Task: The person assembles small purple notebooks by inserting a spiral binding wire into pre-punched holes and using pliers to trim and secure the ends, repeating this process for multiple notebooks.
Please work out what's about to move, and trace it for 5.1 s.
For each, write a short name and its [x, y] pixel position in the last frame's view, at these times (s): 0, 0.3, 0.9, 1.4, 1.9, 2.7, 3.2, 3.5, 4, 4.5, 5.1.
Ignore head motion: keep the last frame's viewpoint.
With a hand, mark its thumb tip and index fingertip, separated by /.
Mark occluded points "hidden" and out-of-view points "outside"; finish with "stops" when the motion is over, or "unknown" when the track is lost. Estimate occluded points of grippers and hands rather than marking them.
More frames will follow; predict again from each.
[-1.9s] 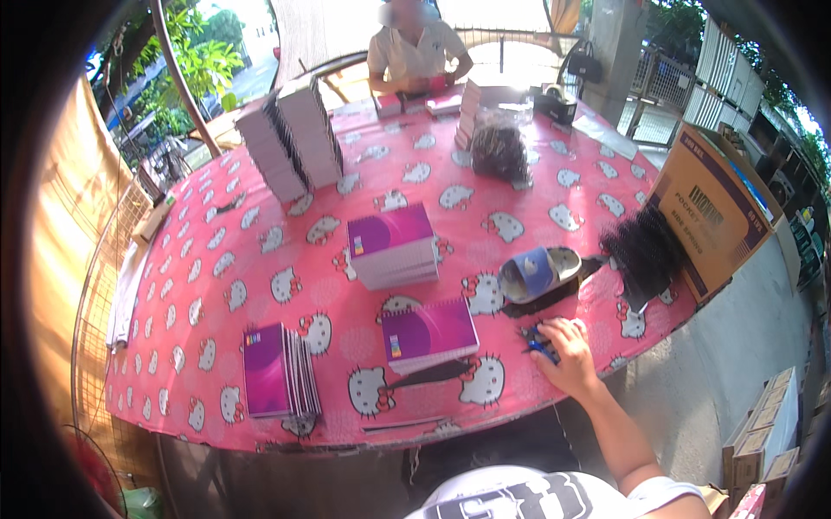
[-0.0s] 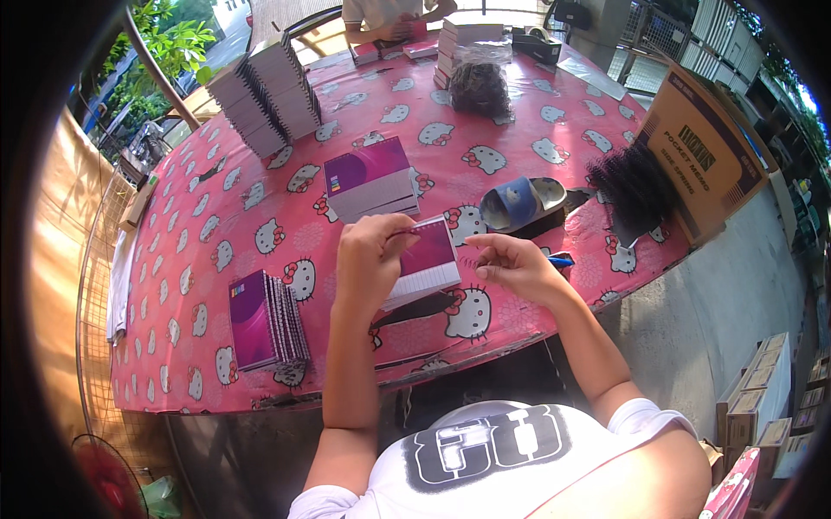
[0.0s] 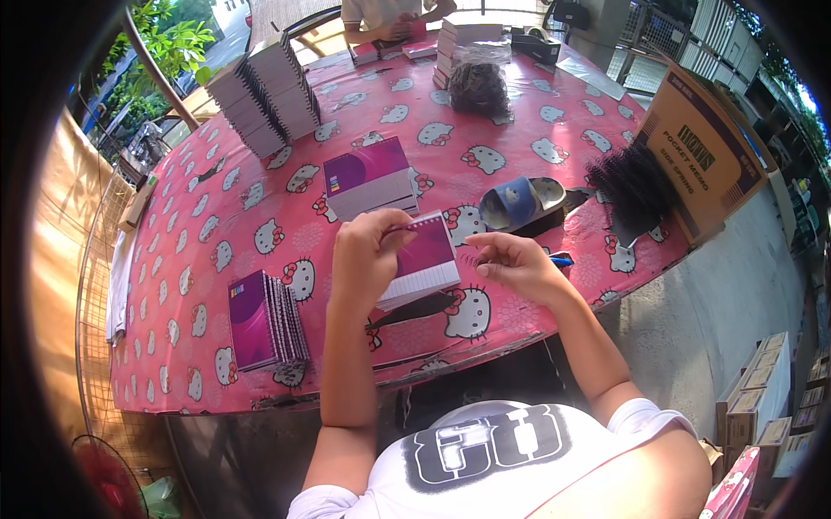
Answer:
blue-handled pliers: [560, 261] [560, 261] [560, 261] [560, 261] [560, 261] [560, 261] [560, 261] [560, 261] [560, 261] [560, 261] [521, 276]
blue slide sandal: [522, 204] [522, 204] [522, 204] [522, 204] [522, 204] [522, 204] [550, 174] [466, 205] [440, 198] [437, 188] [519, 208]
small purple notebook: [418, 248] [412, 257] [402, 250] [402, 252] [400, 251] [401, 254] [415, 249] [418, 253] [423, 253] [427, 249] [399, 253]
black spiral binding wire: [478, 257] [479, 263] [477, 246] [474, 231] [455, 233] [456, 237] [459, 234] [456, 238] [430, 236] stops
left hand: [409, 233]/[407, 221] [409, 232]/[403, 215] [421, 247]/[417, 229] [432, 247]/[418, 231] [429, 246]/[416, 227] [428, 249]/[416, 236] [435, 246]/[416, 230] [436, 247]/[417, 230] [407, 246]/[382, 224] [386, 249]/[371, 227] [424, 275]/[416, 261]
right hand: [478, 270]/[469, 241] [480, 276]/[472, 245] [458, 285]/[453, 225] [462, 238]/[455, 225] [447, 240]/[450, 223] [480, 208]/[481, 195] [511, 201]/[501, 171] [492, 207]/[479, 180] [466, 211]/[450, 179] [456, 204]/[437, 171] [526, 294]/[535, 249]

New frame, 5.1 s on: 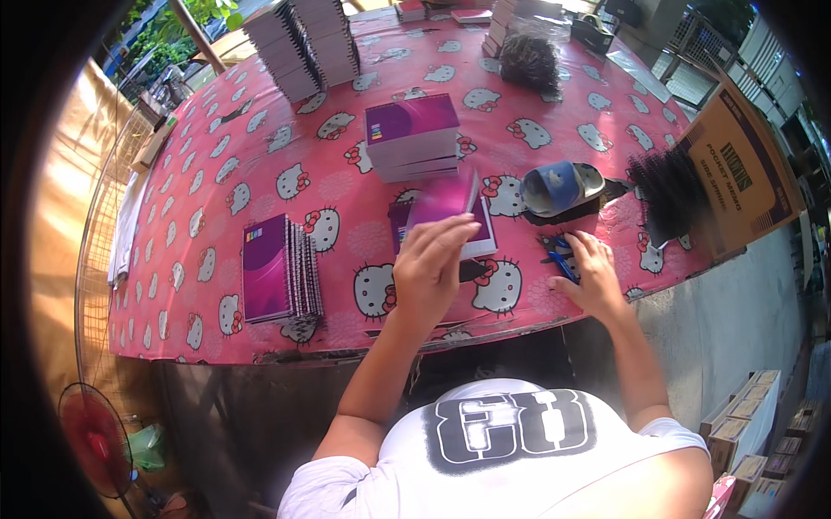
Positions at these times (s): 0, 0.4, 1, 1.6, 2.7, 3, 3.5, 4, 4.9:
blue-handled pliers: [560, 256] [518, 268] [543, 247] [599, 250] stops
small purple notebook: [441, 211] [449, 217] [386, 215] [264, 262] stops
black spiral binding wire: [470, 197] [470, 209] [375, 229] [288, 251] hidden hidden hidden hidden hidden
black spiral binding wire: hidden hidden hidden hidden hidden hidden [612, 161] [518, 209] [505, 211]
left hand: [466, 238]/[463, 222] [465, 243]/[456, 231] [316, 243]/[301, 262] [233, 286]/[223, 293] [459, 228]/[452, 195] [474, 220]/[475, 205] [475, 218]/[472, 205] [481, 225]/[472, 209] [476, 224]/[465, 207]
right hand: [556, 276]/[572, 232] [516, 285]/[524, 249] [530, 259]/[543, 227] [474, 212]/[496, 191] [467, 239]/[477, 214] [622, 170]/[636, 166] [615, 165]/[611, 152] [517, 219]/[509, 198] [500, 222]/[502, 202]

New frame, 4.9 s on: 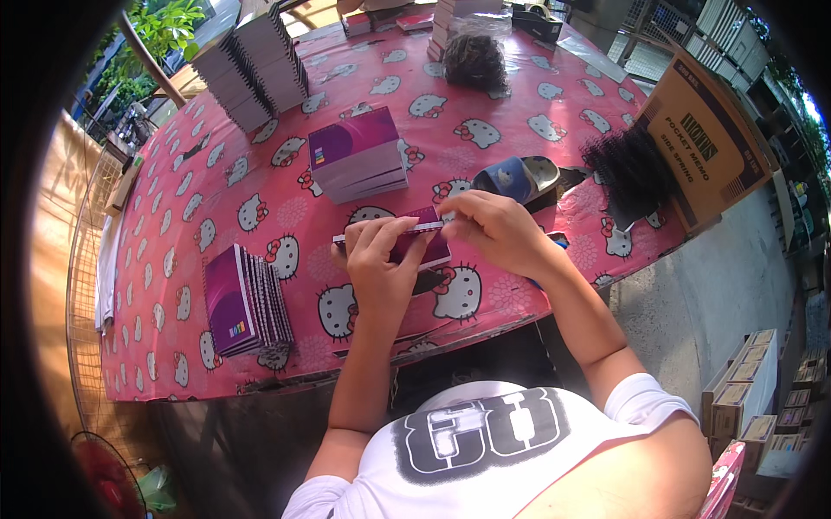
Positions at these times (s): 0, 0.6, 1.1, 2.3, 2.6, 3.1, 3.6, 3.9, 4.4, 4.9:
blue slide sandal: [517, 179] [517, 179] [512, 181] [435, 187] [464, 177] [433, 191] [433, 191] [433, 191] [433, 191] [476, 142]
small purple notebook: [392, 240] [393, 243] [406, 238] [416, 239] [416, 234] [401, 247] [407, 254] [401, 233] stops
black spiral binding wire: [452, 218] [437, 227] [471, 230] [440, 223] [430, 220] [405, 233] [414, 219] [420, 210] [435, 219] [433, 216]
left hand: [425, 235]/[411, 220] [426, 235]/[414, 221] [431, 236]/[419, 217] [407, 233]/[391, 218] [412, 230]/[397, 218] [412, 239]/[402, 237] [421, 244]/[408, 240] [394, 226]/[379, 219] [407, 233]/[386, 218] [418, 228]/[387, 219]
right hand: [447, 230]/[447, 209] [435, 224]/[443, 218] [540, 196]/[531, 161] [466, 196]/[452, 167] [497, 178]/[497, 146] [406, 280]/[429, 163] [408, 269]/[448, 142] [440, 224]/[448, 163] [464, 209]/[462, 181] [487, 187]/[475, 154]

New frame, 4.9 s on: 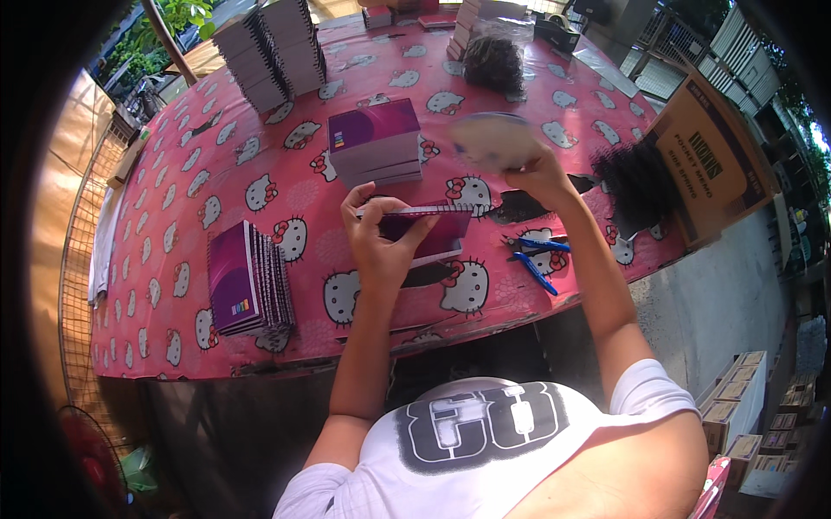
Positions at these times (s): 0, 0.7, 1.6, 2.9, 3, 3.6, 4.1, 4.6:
blue-handled pliers: [532, 256] [532, 256] [532, 256] [532, 256] [532, 256] [531, 257] [530, 258] [471, 271]
blue slide sandal: [496, 140] [493, 166] [475, 170] stops
small purple notebook: [421, 224] [432, 217] [418, 213] [409, 219] [409, 217] [407, 221] [406, 181] [417, 223]
black spiral binding wire: [448, 209] [441, 202] [426, 199] [403, 210] [405, 207] [398, 210] [415, 169] [437, 217]
left hand: [431, 219]/[403, 208] [424, 211]/[398, 189] [425, 210]/[410, 194] [419, 214]/[405, 190] [413, 217]/[400, 192] [397, 226]/[387, 205] [406, 225]/[385, 221] [432, 250]/[423, 238]
right hand: [499, 186]/[490, 153] [479, 189]/[463, 165] [436, 205]/[434, 188] [430, 241]/[435, 209] [427, 241]/[431, 205] [410, 248]/[410, 208] [526, 274]/[539, 237] [476, 281]/[475, 243]

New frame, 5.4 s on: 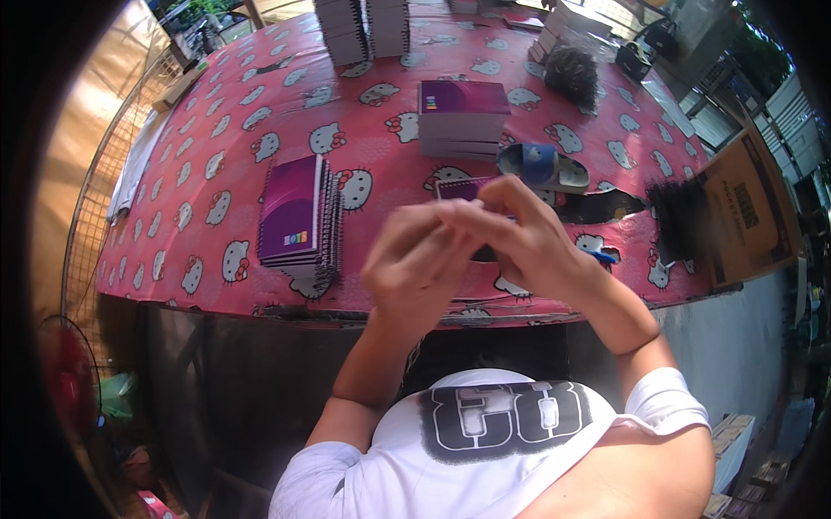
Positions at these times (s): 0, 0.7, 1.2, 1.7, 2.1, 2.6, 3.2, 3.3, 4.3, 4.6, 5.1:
small purple notebook: [454, 214] [287, 216] [291, 215] stops
small purple notebook: [461, 189] [461, 189] [461, 189] [461, 189] [461, 189] [520, 205] [494, 200] [495, 194] [506, 191] [503, 193] [499, 193]
black spiral binding wire: [369, 203] [264, 215] [264, 215] [261, 216] hidden hidden hidden hidden hidden hidden hidden
black spiral binding wire: hidden hidden hidden hidden hidden hidden hidden hidden [555, 199] [556, 202] [535, 202]
left hand: [459, 222]/[446, 207] [229, 262]/[249, 234] [206, 238]/[248, 206] [229, 223]/[283, 203] [163, 295]/[171, 242] [456, 205]/[416, 158] [497, 206]/[499, 186] [501, 202]/[502, 189] [515, 203]/[512, 184] [518, 207]/[511, 190] [513, 210]/[511, 190]
right hand: [484, 228]/[458, 186] [294, 159]/[304, 161] [349, 180]/[342, 182] [326, 182]/[340, 194] [492, 184]/[498, 168] [533, 213]/[550, 198] [510, 222]/[521, 199] [552, 205]/[562, 186] [548, 206]/[550, 189] [545, 206]/[546, 193] [532, 207]/[539, 191]

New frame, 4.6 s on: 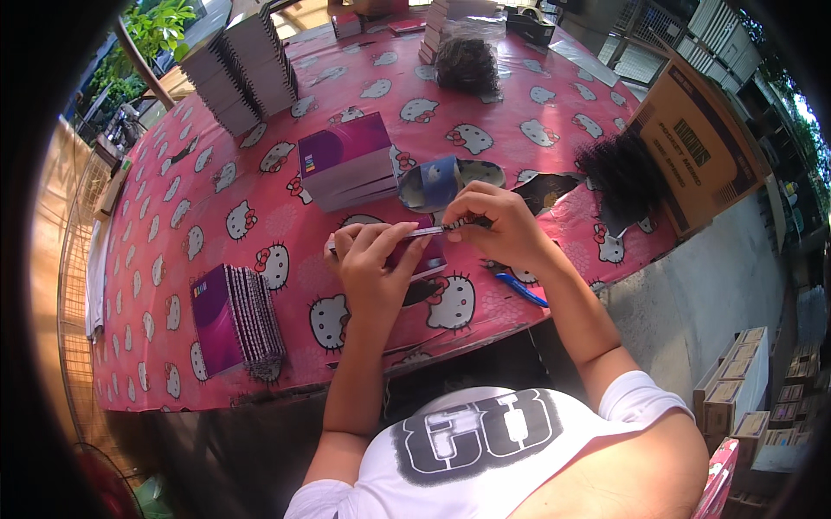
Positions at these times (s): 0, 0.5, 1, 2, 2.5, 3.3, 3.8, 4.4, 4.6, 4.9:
blue-handled pliers: [518, 283] [518, 283] [518, 283] [518, 283] [518, 283] [505, 274] [441, 292] [427, 301] [426, 299] [425, 316]
blue slide sandal: [449, 183] [449, 183] [449, 183] [487, 206] [423, 203] [482, 186] stops
small purple notebook: [390, 245] [387, 247] [388, 247] [403, 253] [402, 259] [365, 233] [388, 247] [387, 248] [387, 249] [386, 257]
black spiral binding wire: [461, 224] [438, 233] [437, 232] [455, 247] [426, 243] [393, 220] [411, 239] [409, 240] stops
left hand: [423, 243]/[410, 227] [419, 246]/[410, 228] [418, 246]/[411, 229] [427, 249]/[400, 235] [374, 251]/[355, 226] [405, 277]/[393, 260] [408, 273]/[400, 266] [403, 277]/[397, 267] [401, 277]/[397, 266] [394, 279]/[388, 277]
right hand: [450, 232]/[447, 218] [436, 239]/[438, 220] [429, 235]/[440, 227] [477, 208]/[468, 183] [449, 204]/[440, 181] [510, 282]/[522, 239] [450, 307]/[447, 266] [445, 310]/[442, 267] [446, 309]/[444, 263] [445, 296]/[431, 306]

